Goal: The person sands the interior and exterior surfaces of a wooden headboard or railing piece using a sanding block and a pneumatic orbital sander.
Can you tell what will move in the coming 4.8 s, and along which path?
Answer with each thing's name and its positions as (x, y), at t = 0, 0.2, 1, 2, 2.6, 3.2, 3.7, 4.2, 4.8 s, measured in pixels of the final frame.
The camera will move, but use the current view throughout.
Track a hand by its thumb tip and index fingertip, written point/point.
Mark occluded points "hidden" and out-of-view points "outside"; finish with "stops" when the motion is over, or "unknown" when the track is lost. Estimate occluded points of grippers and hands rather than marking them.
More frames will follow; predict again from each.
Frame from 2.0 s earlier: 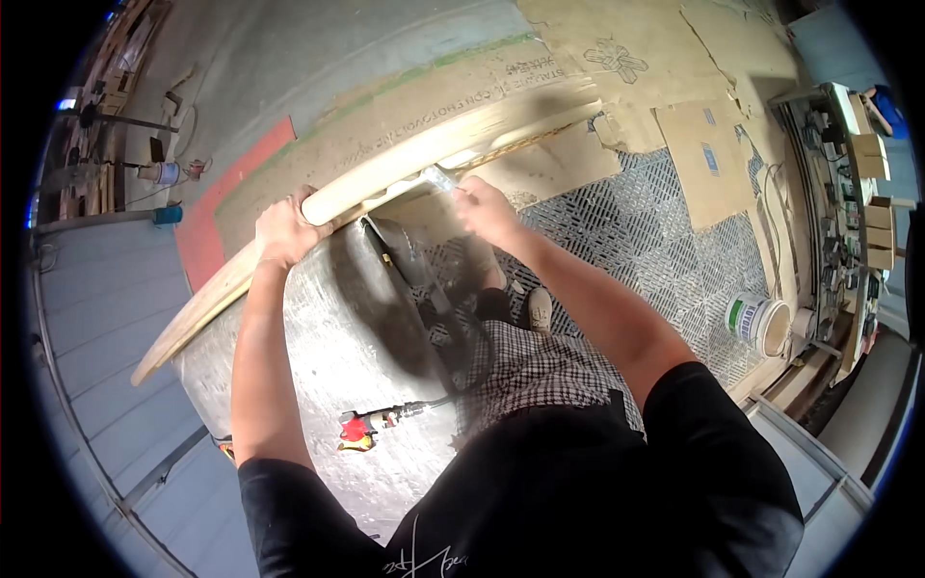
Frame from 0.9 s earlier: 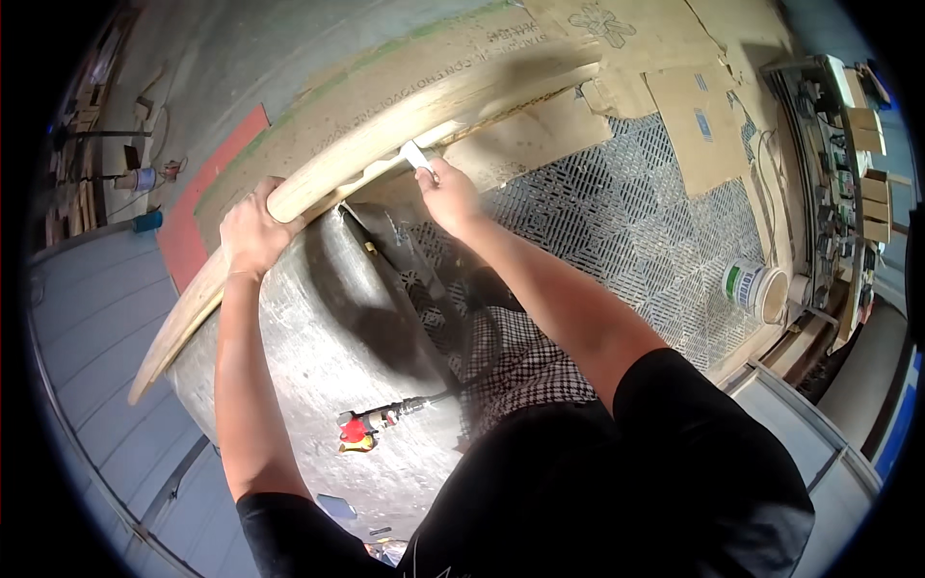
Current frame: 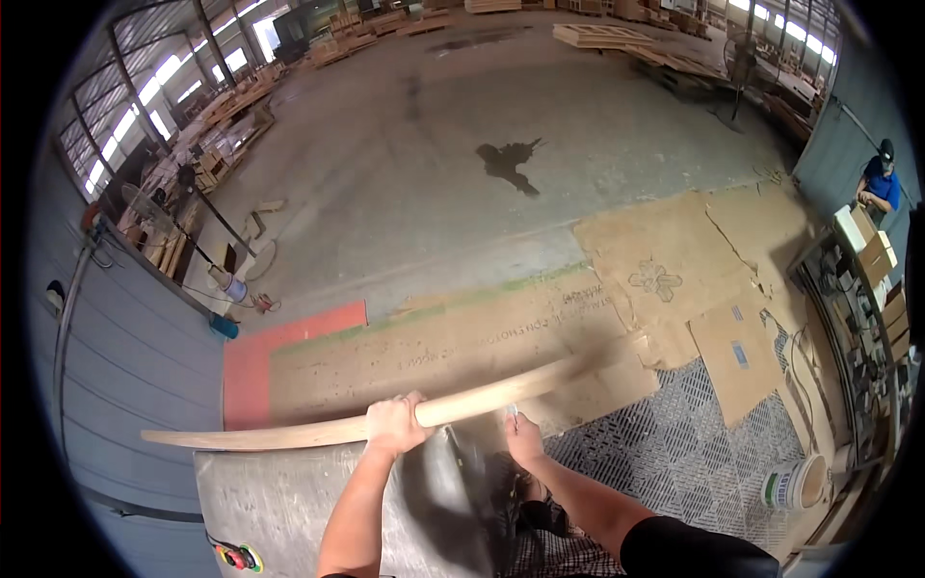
wooden headboard: (412, 416) (406, 418) (408, 419) (282, 458) stops
wooden-handled scraper: (512, 416) (508, 417) (509, 415) (531, 511) outside outside outside outside hidden
left hand: (435, 421)/(420, 404) (428, 422)/(416, 407) (425, 427)/(411, 406) (537, 548)/(518, 533) outside outside outside outside unknown
right hand: (509, 415)/(511, 422) (504, 416)/(505, 421) (505, 415)/(504, 423) (529, 526)/(521, 527) (539, 574)/(531, 559) (591, 548)/(586, 547) (575, 522)/(573, 524) (594, 562)/(589, 561) outside

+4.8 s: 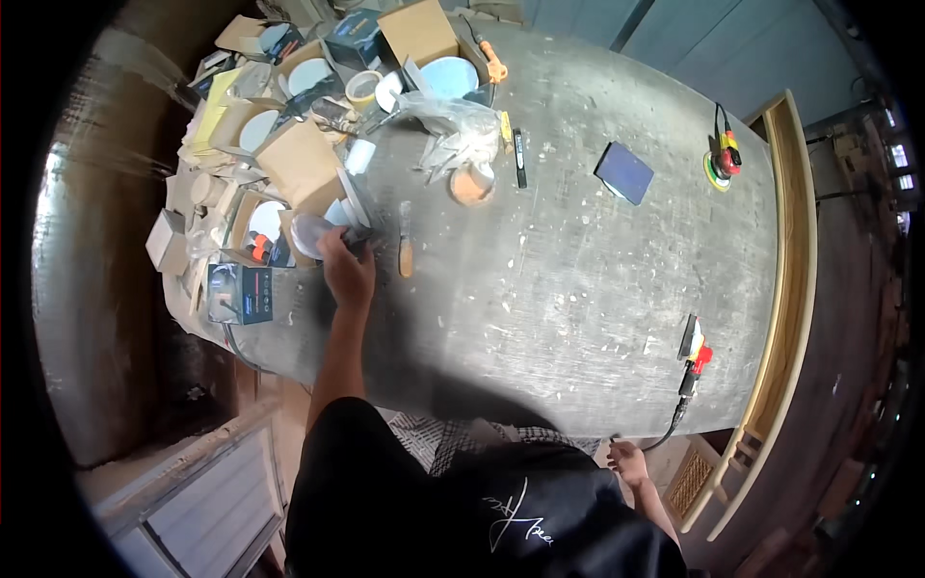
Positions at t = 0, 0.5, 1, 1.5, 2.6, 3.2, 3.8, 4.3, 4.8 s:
wooden headboard: (788, 325) (788, 325) (788, 325) (788, 325) (788, 325) (788, 325) (788, 325) (788, 325) (751, 397)
flat steel blade: hidden hidden hidden hidden hidden (647, 378) (699, 502) (676, 491) (701, 471)
open box of sanding discs: (322, 214) (315, 238) (309, 266) (299, 259) hidden hidden hidden hidden hidden
left hand: (365, 241)/(345, 227) (351, 273)/(347, 272) (346, 297)/(342, 292) (396, 199)/(396, 202) (340, 169)/(339, 176) (645, 376)/(637, 377) (701, 502)/(695, 500) (751, 469)/(769, 472) (757, 441)/(766, 431)
right hand: (612, 448)/(610, 445) (616, 434)/(616, 433) (613, 438)/(612, 436) (624, 430)/(621, 428) (584, 438)/(585, 435) (649, 415)/(631, 408) (695, 508)/(694, 504) (678, 494)/(675, 486) (698, 471)/(694, 469)

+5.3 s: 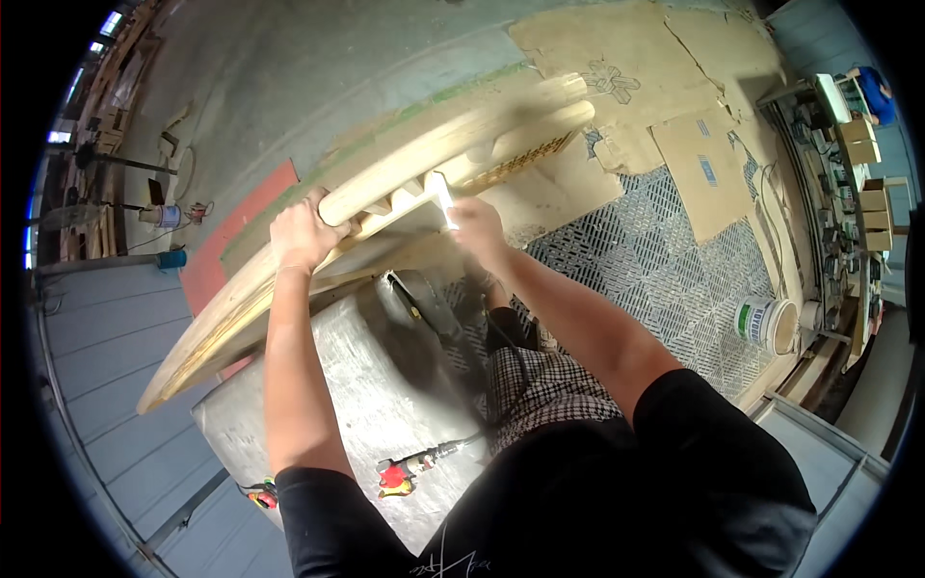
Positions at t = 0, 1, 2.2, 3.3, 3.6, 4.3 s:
flat steel blade: (441, 198) (419, 177) (418, 173) stops
left hand: (351, 225)/(327, 201) (327, 202)/(312, 178) stops
right hand: (447, 209)/(447, 211) (420, 186)/(422, 189) (423, 181)/(427, 184) stops

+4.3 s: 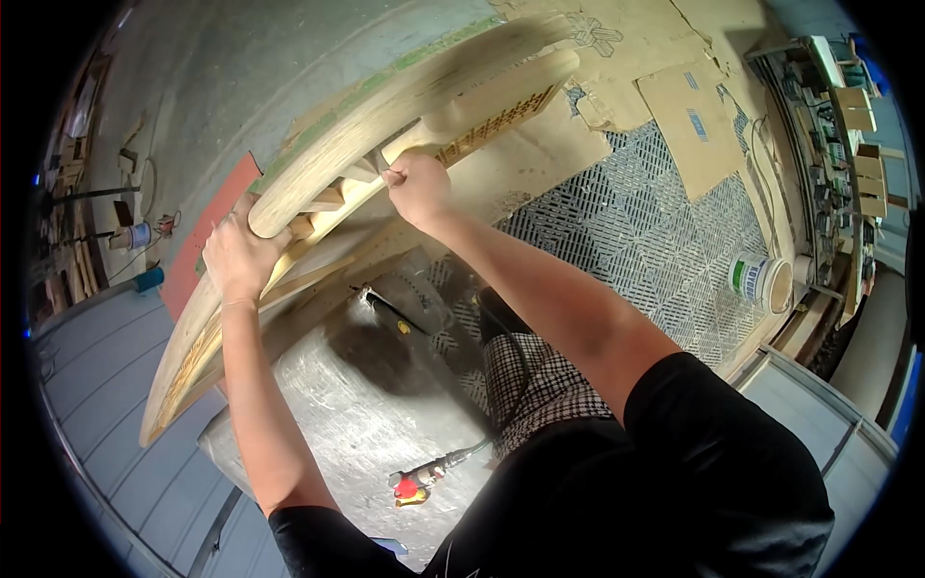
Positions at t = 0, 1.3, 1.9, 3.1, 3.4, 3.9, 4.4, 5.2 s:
wooden headboard: (286, 246) (289, 246) (289, 244) (288, 242) (288, 242) (290, 241) (282, 236) (277, 220)
flat steel blade: (380, 163) (380, 166) (383, 167) (378, 166) (379, 165) (381, 162) (395, 165) (366, 142)
left hand: (281, 233)/(259, 204) (279, 233)/(259, 206) (278, 231)/(257, 206) (273, 228)/(255, 205) (274, 228)/(255, 203) (272, 229)/(255, 204) (267, 217)/(248, 190) (258, 199)/(239, 175)
right hand: (384, 175)/(391, 179) (389, 179)/(396, 187) (392, 180)/(397, 190) (390, 182)/(395, 187) (386, 179)/(393, 183) (387, 176)/(395, 182) (401, 176)/(407, 179) (377, 159)/(372, 139)

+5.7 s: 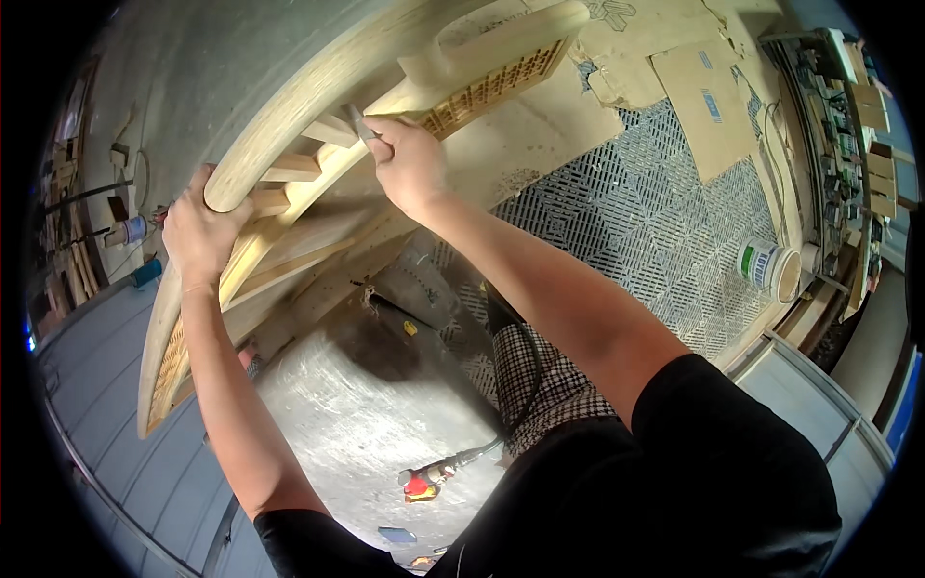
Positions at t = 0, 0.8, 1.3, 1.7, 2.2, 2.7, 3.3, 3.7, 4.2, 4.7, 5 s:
flat steel blade: (363, 126) (359, 126) (360, 129) (361, 131) (360, 188) (341, 161) (342, 155) (341, 152) (320, 169) (336, 155) (338, 150)
right hand: (377, 141)/(369, 121) (370, 139)/(366, 117) (376, 149)/(368, 125) (373, 138)/(373, 113) (383, 207)/(375, 189) (358, 184)/(354, 162) (360, 194)/(351, 164) (361, 193)/(351, 160) (346, 203)/(334, 177) (358, 190)/(345, 160) (355, 183)/(345, 156)

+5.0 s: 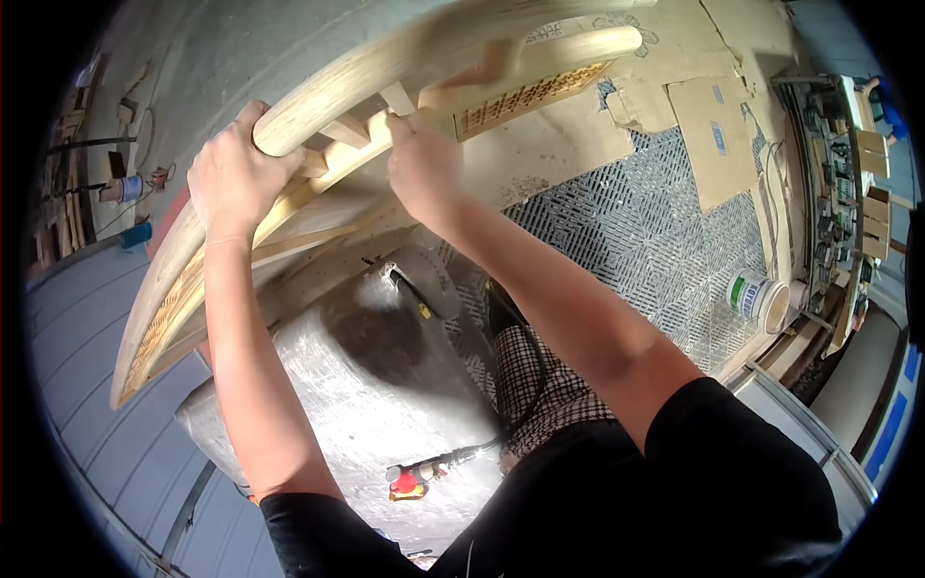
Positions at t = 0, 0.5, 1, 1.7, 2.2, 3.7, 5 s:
wooden headboard: (302, 185) (301, 186) (299, 184) (303, 186) hidden (306, 206) (291, 206)
flat steel blade: (387, 113) (386, 135) (390, 136) (387, 130) (380, 127) (353, 180) (341, 172)
right hand: (399, 149)/(393, 120) (399, 155)/(398, 133) (401, 149)/(402, 142) (406, 152)/(405, 147) (395, 167)/(389, 149) (359, 196)/(359, 186) (353, 193)/(352, 188)

